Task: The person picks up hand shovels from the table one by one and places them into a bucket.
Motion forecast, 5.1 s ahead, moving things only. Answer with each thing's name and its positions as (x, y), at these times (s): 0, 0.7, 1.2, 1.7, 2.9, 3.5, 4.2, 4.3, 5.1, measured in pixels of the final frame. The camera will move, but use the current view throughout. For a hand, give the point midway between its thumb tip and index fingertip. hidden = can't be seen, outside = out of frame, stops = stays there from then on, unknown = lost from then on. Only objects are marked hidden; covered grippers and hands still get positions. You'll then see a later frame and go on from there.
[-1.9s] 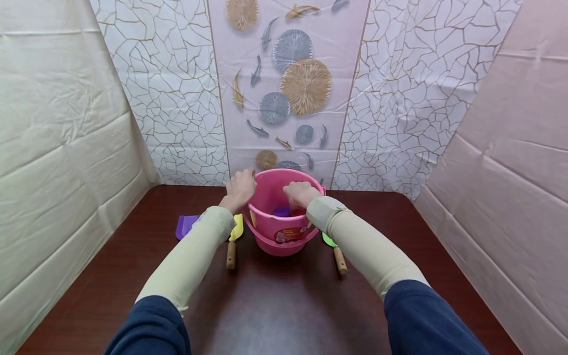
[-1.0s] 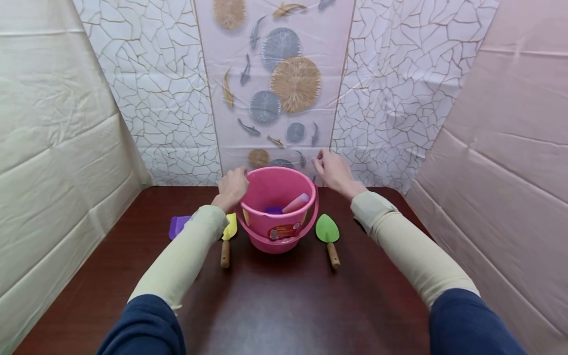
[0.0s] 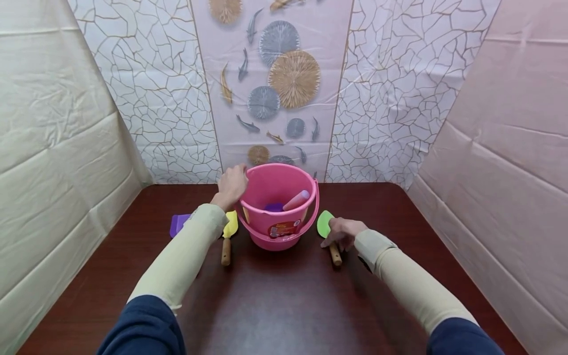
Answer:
green shovel with wooden handle: (331, 238) (336, 212) (336, 183) (329, 171) (287, 179) (282, 192) (278, 198) (278, 199) (273, 205)
right hand: (332, 242) (341, 218) (344, 193) (338, 182) (303, 180) (297, 189) (289, 196) (288, 198) (284, 202)

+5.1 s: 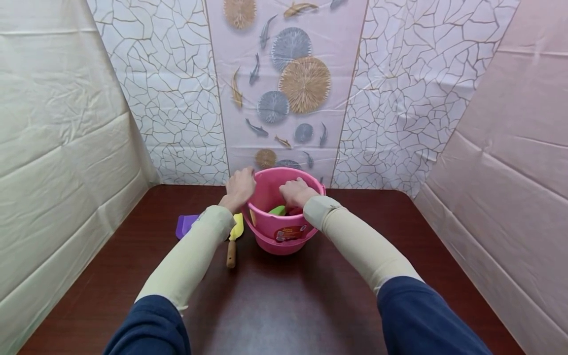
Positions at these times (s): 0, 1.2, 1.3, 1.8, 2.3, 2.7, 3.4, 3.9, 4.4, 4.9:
green shovel with wooden handle: (280, 209) (291, 204) stops
purple shovel with pink handle: (183, 230) (183, 230) (183, 230) (183, 230) (183, 230) (195, 242) (198, 236) (200, 218) (209, 207) (229, 194)
left hand: (260, 174) (258, 175) (254, 174) (205, 184) (192, 226) (190, 241) (190, 239) (187, 220) (193, 207) (211, 192)
right hand: (291, 205) (321, 168) (320, 172) (316, 175) stops

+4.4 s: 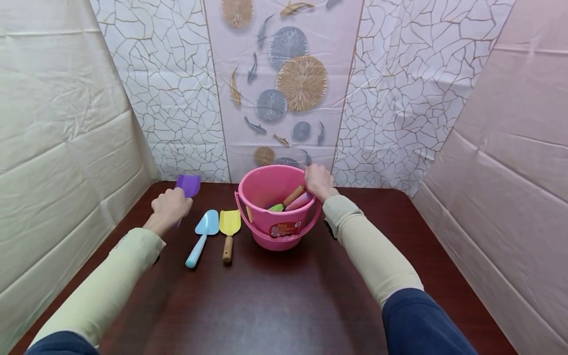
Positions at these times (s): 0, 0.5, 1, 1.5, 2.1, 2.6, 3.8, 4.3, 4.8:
purple shovel with pink handle: (184, 195) (201, 182) (219, 173) (238, 175) (252, 180) (261, 184) (272, 196) (277, 199) (269, 206)
left hand: (191, 203) (208, 188) (224, 181) (241, 182) (255, 186) (266, 188) (274, 194) (277, 198) (278, 202)

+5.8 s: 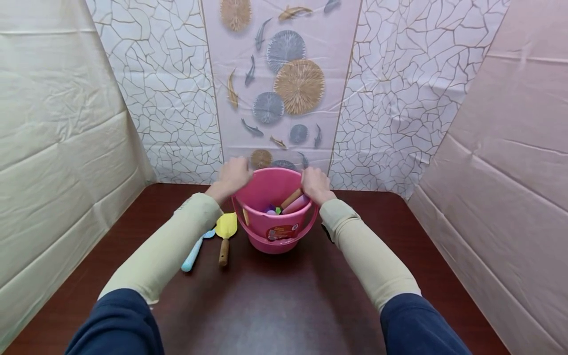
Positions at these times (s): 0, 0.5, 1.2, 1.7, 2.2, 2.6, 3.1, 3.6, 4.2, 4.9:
light blue shovel: (200, 242) (200, 242) (199, 238) (201, 237) (204, 217) (207, 204) (219, 188) (232, 182) (249, 180) (265, 190)
left hand: (254, 173) (208, 192) (204, 235) (205, 240) (206, 222) (207, 208) (218, 193) (229, 187) (243, 185) (255, 192)

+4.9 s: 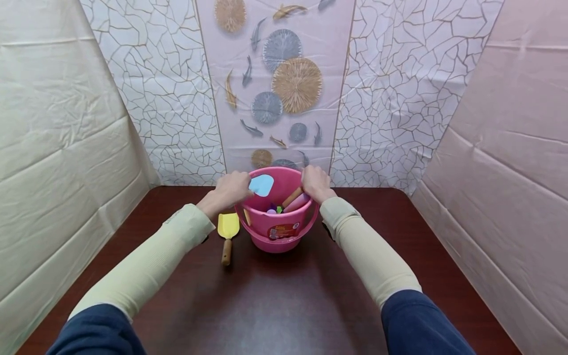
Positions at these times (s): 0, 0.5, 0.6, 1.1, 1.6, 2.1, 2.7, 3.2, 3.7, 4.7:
light blue shovel: (251, 188) (258, 192) (258, 193) (261, 196) (264, 197) (266, 199) (269, 203) (271, 205) hidden hidden
left hand: (254, 192) (261, 194) (261, 194) (262, 195) (265, 197) (267, 197) (271, 201) (271, 201) stops

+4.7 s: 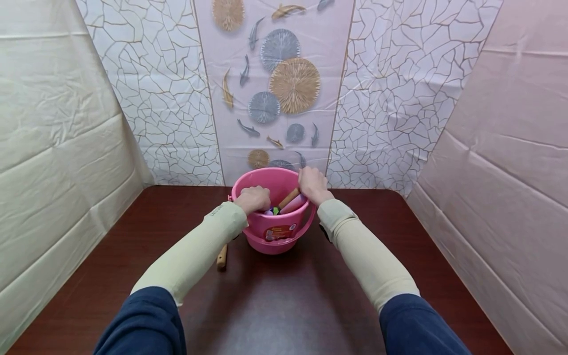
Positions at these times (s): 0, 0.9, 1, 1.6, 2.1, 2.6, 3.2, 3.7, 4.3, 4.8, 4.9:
yellow shovel with wooden handle: (223, 252) (223, 252) (223, 252) (223, 252) (220, 238) (219, 238) (212, 226) (205, 209) (214, 192) (219, 180) (221, 179)
left hand: (269, 206) (236, 170) (229, 173) (231, 224) (231, 235) (233, 243) (226, 229) (222, 211) (225, 196) (230, 185) (233, 184)

